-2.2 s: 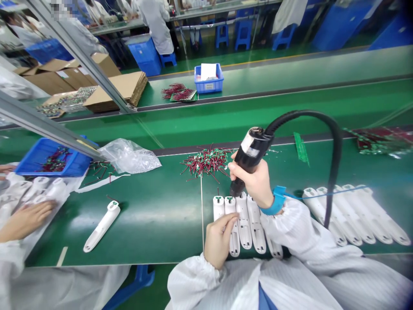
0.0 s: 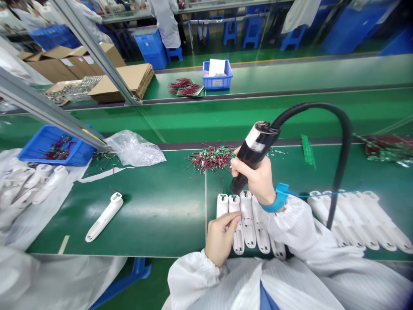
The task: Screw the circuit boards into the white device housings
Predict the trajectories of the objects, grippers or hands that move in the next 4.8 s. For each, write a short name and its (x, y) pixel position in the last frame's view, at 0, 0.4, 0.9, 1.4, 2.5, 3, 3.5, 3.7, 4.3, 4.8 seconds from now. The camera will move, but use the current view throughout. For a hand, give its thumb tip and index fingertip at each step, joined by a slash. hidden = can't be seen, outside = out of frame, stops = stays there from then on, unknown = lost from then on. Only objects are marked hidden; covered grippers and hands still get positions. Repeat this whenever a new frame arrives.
black electric screwdriver: (253, 153) (251, 154) (248, 154) (244, 154) (258, 152) (247, 153) (245, 154) (244, 154) (241, 156) (300, 135)
white device housing: (222, 209) (222, 209) (222, 209) (222, 209) (222, 219) (225, 216) (224, 217) (224, 217) (225, 218) (223, 221)
left hand: (238, 217)/(244, 214) (238, 218)/(244, 214) (237, 217)/(243, 215) (237, 217)/(243, 215) (230, 207)/(220, 191) (226, 209)/(221, 194) (226, 209)/(224, 195) (226, 209)/(223, 195) (226, 209)/(224, 195) (223, 212)/(216, 193)
right hand: (230, 159)/(234, 155) (228, 160)/(232, 155) (227, 160)/(231, 155) (224, 161)/(227, 155) (231, 162)/(235, 154) (224, 160)/(228, 155) (222, 162)/(226, 157) (222, 162)/(226, 157) (220, 162)/(224, 157) (277, 132)/(290, 127)

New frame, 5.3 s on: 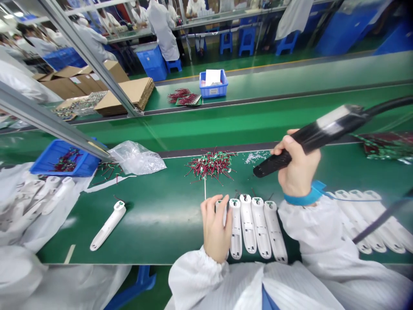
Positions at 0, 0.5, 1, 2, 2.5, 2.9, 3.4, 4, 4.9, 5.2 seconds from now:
black electric screwdriver: (308, 140) (324, 146) (297, 153) (273, 156) (266, 154) (263, 154) (277, 150) (328, 135) (325, 150) (330, 152)
left hand: (228, 210)/(230, 197) (239, 200)/(242, 204) (250, 210)/(245, 192) (258, 223)/(245, 198) (258, 220)/(244, 198) (257, 219)/(244, 197) (257, 220)/(244, 197) (218, 219)/(219, 208) (246, 209)/(248, 211) (247, 211)/(252, 214)
right hand: (284, 138)/(291, 135) (290, 150)/(291, 144) (273, 157)/(279, 149) (248, 161)/(254, 158) (246, 157)/(250, 152) (243, 158)/(246, 153) (255, 154)/(256, 146) (310, 128)/(325, 127) (292, 155)/(291, 147) (298, 157)/(297, 148)

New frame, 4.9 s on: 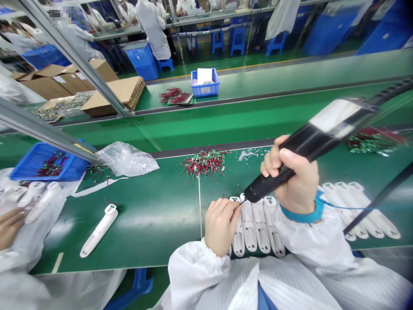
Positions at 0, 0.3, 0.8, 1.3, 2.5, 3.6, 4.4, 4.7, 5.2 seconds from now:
black electric screwdriver: (308, 145) (313, 146) (284, 154) (263, 155) (292, 137) (303, 147) (298, 149) (298, 150) (295, 153)
white device housing: hidden hidden (224, 209) (224, 209) (224, 230) (233, 230) stops
white device housing: (238, 237) (238, 237) (237, 223) (236, 222) (242, 225) stops
left hand: (239, 206)/(241, 207) (240, 208)/(245, 210) (246, 215)/(249, 213) (252, 228)/(255, 219) (218, 219)/(218, 224) (233, 202)/(238, 203) (231, 204)/(237, 205) (231, 204)/(237, 204) (234, 206)/(238, 208)
right hand: (279, 151)/(278, 143) (284, 152)/(284, 144) (253, 161)/(258, 152) (241, 160)/(246, 154) (271, 133)/(285, 128) (281, 146)/(281, 140) (270, 154)/(272, 146) (271, 153)/(272, 145) (269, 156)/(270, 147)

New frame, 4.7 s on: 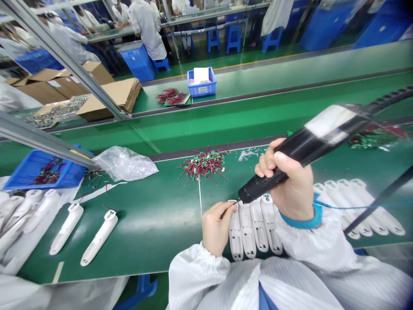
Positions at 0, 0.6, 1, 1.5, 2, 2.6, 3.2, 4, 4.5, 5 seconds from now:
black electric screwdriver: (300, 151) (298, 154) (290, 156) (289, 153) (286, 153) (294, 154) (268, 159) (244, 159) (242, 160) (248, 159)
left hand: (233, 206)/(239, 206) (235, 208)/(240, 209) (234, 206)/(237, 210) (231, 208)/(235, 209) (230, 203)/(233, 207) (230, 201)/(232, 208) (228, 210)/(234, 210) (241, 230)/(247, 229) stops
right hand: (272, 155)/(273, 146) (271, 158)/(271, 149) (262, 161)/(264, 152) (262, 158)/(264, 150) (260, 159)/(264, 151) (267, 159)/(271, 151) (241, 167)/(246, 157) (222, 167)/(227, 162) (220, 167)/(225, 163) (224, 168)/(227, 160)

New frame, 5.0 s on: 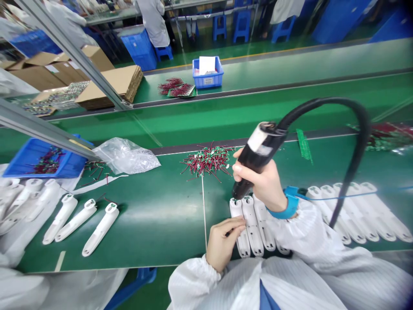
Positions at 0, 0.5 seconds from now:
black electric screwdriver: (258, 157) (281, 161)
left hand: (244, 226)/(249, 226) (238, 216)/(240, 221)
right hand: (232, 165)/(235, 157) (253, 170)/(253, 159)

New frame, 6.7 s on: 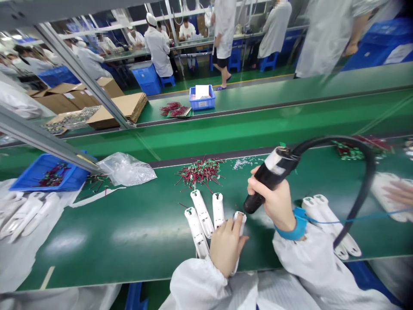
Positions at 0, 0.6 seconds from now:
black electric screwdriver: (270, 177) (273, 168)
right hand: (247, 180)/(253, 174) (251, 168)/(255, 160)

